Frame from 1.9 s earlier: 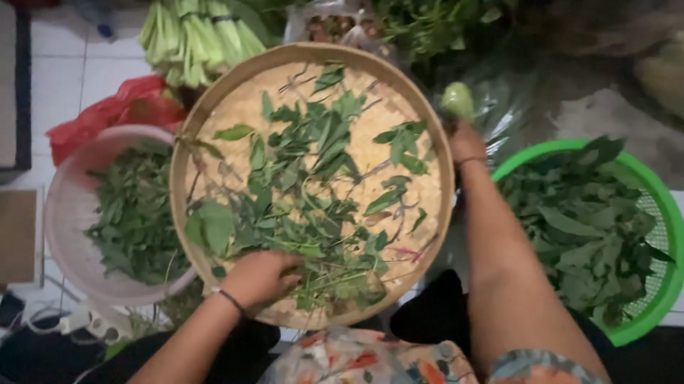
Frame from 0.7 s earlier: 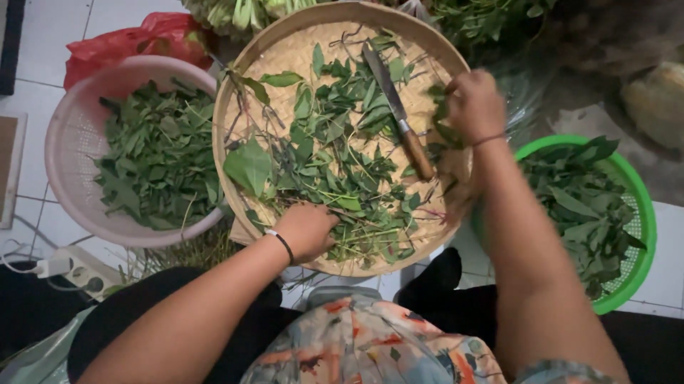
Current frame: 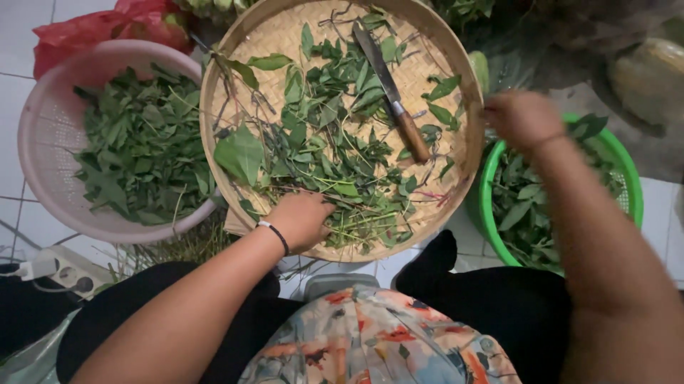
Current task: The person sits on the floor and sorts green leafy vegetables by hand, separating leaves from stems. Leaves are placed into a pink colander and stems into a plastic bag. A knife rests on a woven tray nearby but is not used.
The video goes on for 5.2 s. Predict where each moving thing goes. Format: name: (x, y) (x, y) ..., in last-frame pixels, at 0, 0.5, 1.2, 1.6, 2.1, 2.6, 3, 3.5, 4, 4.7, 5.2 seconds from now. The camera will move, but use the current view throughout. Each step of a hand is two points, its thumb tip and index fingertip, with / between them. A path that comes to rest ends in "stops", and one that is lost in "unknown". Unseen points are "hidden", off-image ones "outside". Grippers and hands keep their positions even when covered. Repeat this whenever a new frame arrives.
green leaf sprig: (441, 99) (490, 72) hidden hidden hidden hidden hidden hidden hidden hidden hidden
small green leaf sprig: hidden hidden hidden hidden hidden hidden hidden (419, 106) (477, 74) hidden hidden
left hand: (326, 232)/(328, 211) (325, 231)/(328, 212) (325, 233)/(325, 213) (325, 231)/(327, 213) (326, 226)/(329, 208) (327, 221)/(327, 202) (326, 211)/(320, 196) (358, 165)/(349, 110) (347, 159)/(356, 144) (344, 168)/(345, 180) (348, 177)/(346, 181)
right hand: (487, 118)/(487, 108) (536, 82)/(529, 81) (421, 150)/(414, 146) (406, 145)/(405, 141) (548, 118)/(548, 117) (382, 93)/(370, 85) (385, 83)/(387, 78) (418, 112)/(415, 98) (492, 67)/(478, 70) (448, 126)/(437, 115) (446, 130)/(447, 124)

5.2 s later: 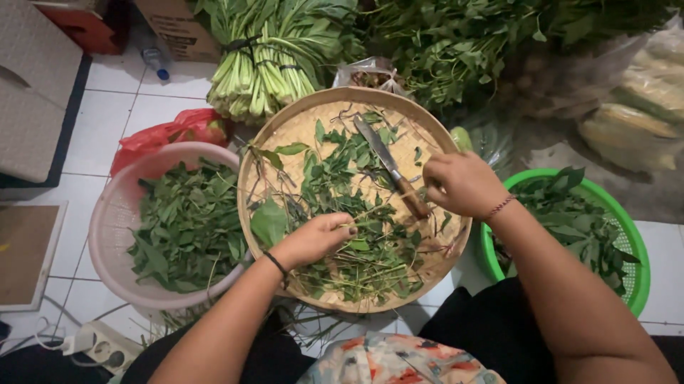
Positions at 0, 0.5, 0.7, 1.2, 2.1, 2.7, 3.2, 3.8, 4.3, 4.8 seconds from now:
green leaf cluster: (430, 192) (449, 169) (454, 189) hidden hidden hidden hidden hidden hidden hidden
leafy sprig with thin stem: (361, 219) (343, 224) (349, 208) (356, 213) (442, 177) hidden hidden hidden hidden hidden
left hand: (355, 234)/(354, 238) (325, 196)/(344, 200) (323, 191)/(336, 191) (349, 205)/(357, 201) (344, 239)/(349, 234) (312, 271)/(321, 258) (370, 262)/(372, 254) (360, 266)/(356, 249) (338, 278)/(343, 252) (330, 279)/(340, 251)
right hand: (434, 188)/(434, 184) (462, 145)/(452, 141) (429, 165)/(419, 166) (365, 215)/(361, 209) (447, 163)/(446, 163) (426, 241)/(421, 235) (386, 249)/(385, 245) (501, 191)/(497, 182) (348, 186)/(339, 184) (350, 194)/(340, 189)

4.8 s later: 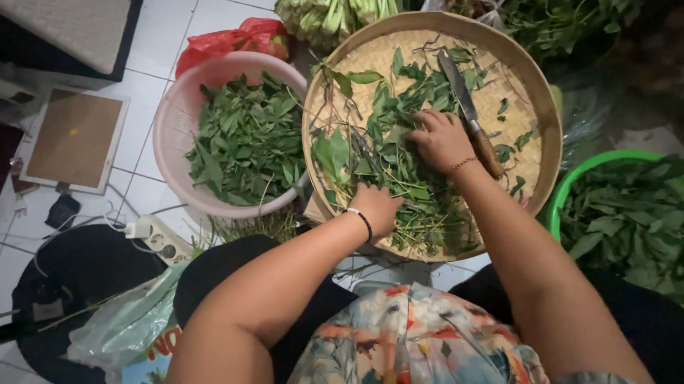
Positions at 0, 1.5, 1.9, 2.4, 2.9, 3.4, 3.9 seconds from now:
thin green stem with leaves: hidden (420, 152) (414, 150) (422, 145) (428, 154) (434, 154) (429, 148)
left hand: (384, 228)/(397, 203) (413, 146)/(423, 135) (401, 135)/(409, 136) (406, 143)/(408, 135) (418, 155)/(423, 148) (429, 167)/(434, 158) (409, 147)/(412, 139)
right hand: (422, 144)/(412, 137) (425, 166)/(424, 167) (449, 165)/(434, 154) (447, 150)/(434, 146) (440, 160)/(430, 154) (448, 158)/(445, 163) (453, 160)/(447, 151)

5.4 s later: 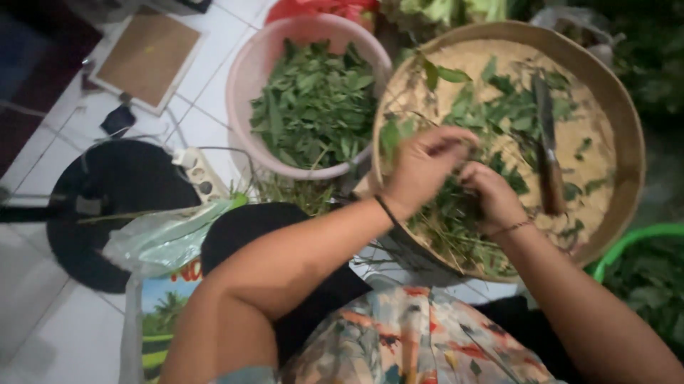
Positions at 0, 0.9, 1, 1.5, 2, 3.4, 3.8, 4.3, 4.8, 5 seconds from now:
thin green stem with leaves: (466, 155) (411, 38) (411, 33) (500, 104) hidden hidden hidden hidden hidden hidden
leafy sprig with yellow-green stem: hidden hidden hidden hidden hidden (576, 84) (586, 177) (605, 222) (541, 205) (532, 197)
left hand: (465, 148)/(473, 139) (391, 41)/(396, 26) (387, 42)/(392, 30) (469, 103)/(474, 95) (459, 254)/(461, 254) (416, 202)/(409, 191) (525, 182)/(550, 153) (519, 178)/(524, 188) (510, 167)/(508, 178) (509, 171)/(509, 182)
right hand: (468, 178)/(464, 177) (417, 64)/(395, 67) (435, 88)/(411, 87) (496, 180)/(487, 179) (664, 215)/(656, 211) (606, 90)/(609, 86) (617, 179)/(611, 166) (646, 224)/(627, 215) (559, 228)/(552, 223) (566, 218)/(560, 216)

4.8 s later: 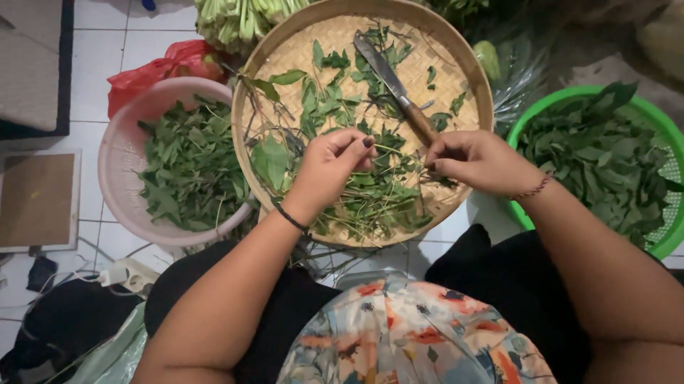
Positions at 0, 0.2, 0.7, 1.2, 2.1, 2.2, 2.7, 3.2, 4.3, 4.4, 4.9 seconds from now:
leafy sprig with yellow-green stem: (411, 158) (402, 155) (379, 139) (384, 152) hidden hidden hidden hidden hidden hidden hidden
short leafy stem: hidden hidden hidden hidden hidden hidden hidden (334, 70) (408, 158) (408, 156) (375, 143)
left hand: (365, 142)/(372, 150) (366, 146)/(375, 153) (346, 134)/(353, 149) (353, 140)/(357, 159) (326, 276)/(323, 271) (318, 280)/(313, 270) (343, 251)/(334, 245) (331, 224)/(331, 220) (391, 162)/(397, 156) (393, 162)/(399, 156) (363, 140)/(371, 136)
right hand: (439, 169)/(433, 166) (442, 155)/(436, 157) (403, 167)/(391, 150) (408, 164)/(402, 161) (602, 96)/(600, 93) (587, 120)/(591, 117) (378, 120)/(376, 117) (346, 79)/(344, 75) (423, 151)/(418, 148) (422, 144)/(417, 144) (422, 162)/(408, 162)

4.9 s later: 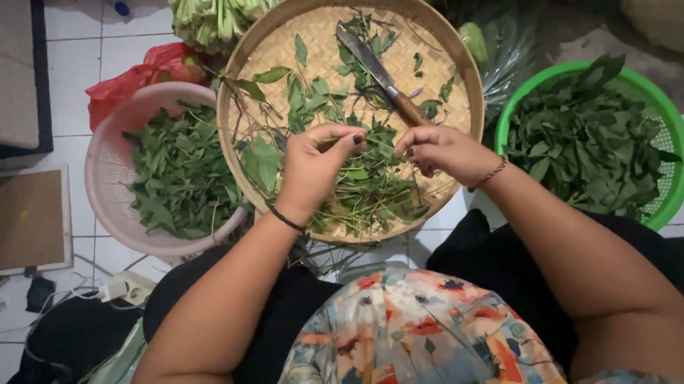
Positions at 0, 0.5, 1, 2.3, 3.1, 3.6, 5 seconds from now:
bunch of stems with a broad leaf: (262, 162) (262, 162) (262, 162) (262, 162) (355, 92) stops
dark leafy sprig: hidden hidden hidden hidden hidden (364, 176) (385, 171)
left hand: (353, 139)/(361, 134) (351, 138)/(360, 134) (352, 242)/(348, 238) (325, 239)/(323, 233) (307, 208)/(294, 199) (311, 210)/(294, 200) (352, 166)/(364, 161)
right hand: (414, 156)/(401, 157) (413, 160)/(407, 160) (406, 131)/(403, 135) (319, 183)/(301, 157) (393, 117)/(386, 100) (373, 161)/(369, 158) (399, 137)/(394, 140)

